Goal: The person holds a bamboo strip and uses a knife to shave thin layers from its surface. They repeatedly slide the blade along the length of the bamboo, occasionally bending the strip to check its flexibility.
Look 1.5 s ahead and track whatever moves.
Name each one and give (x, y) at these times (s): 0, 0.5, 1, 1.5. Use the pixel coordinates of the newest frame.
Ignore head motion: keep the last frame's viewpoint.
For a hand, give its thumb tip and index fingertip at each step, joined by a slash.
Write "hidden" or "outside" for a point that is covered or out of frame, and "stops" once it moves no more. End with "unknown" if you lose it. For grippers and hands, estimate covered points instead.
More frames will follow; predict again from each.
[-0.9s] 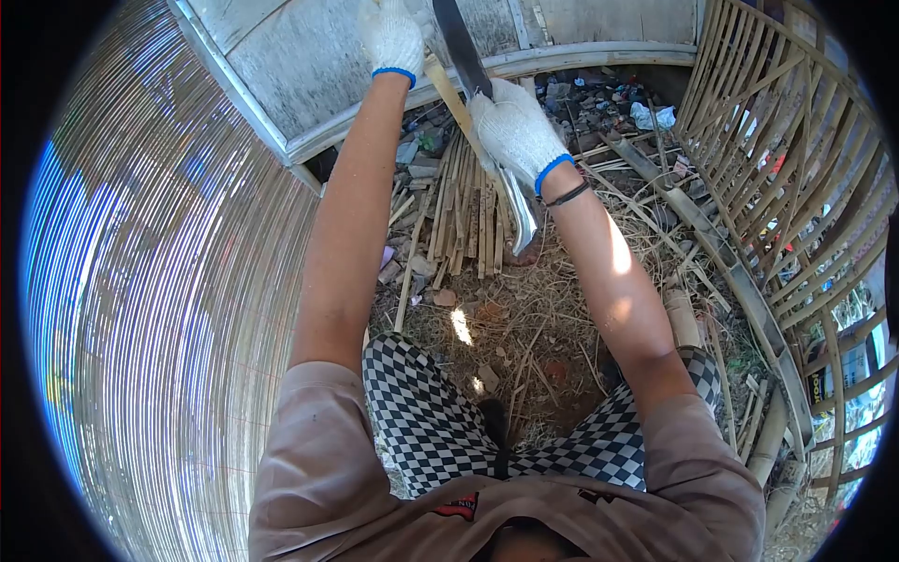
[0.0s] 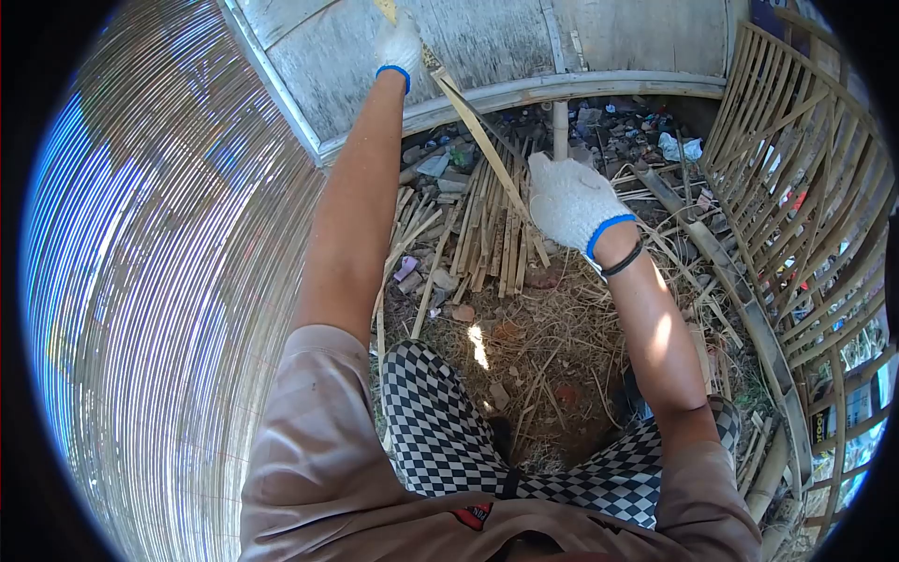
long thin bamboo strip: (465, 112) (469, 105) (477, 105) (488, 107)
large knife with metal handle: (517, 150) (519, 137) (527, 138) (537, 123)
left hand: (404, 11)/(410, 26) (413, 8)/(416, 13) (426, 6)/(437, 16) (439, 3)/(456, 11)
right hand: (543, 189)/(546, 182) (536, 172)/(542, 166) (531, 144)/(531, 151) (541, 125)/(542, 136)

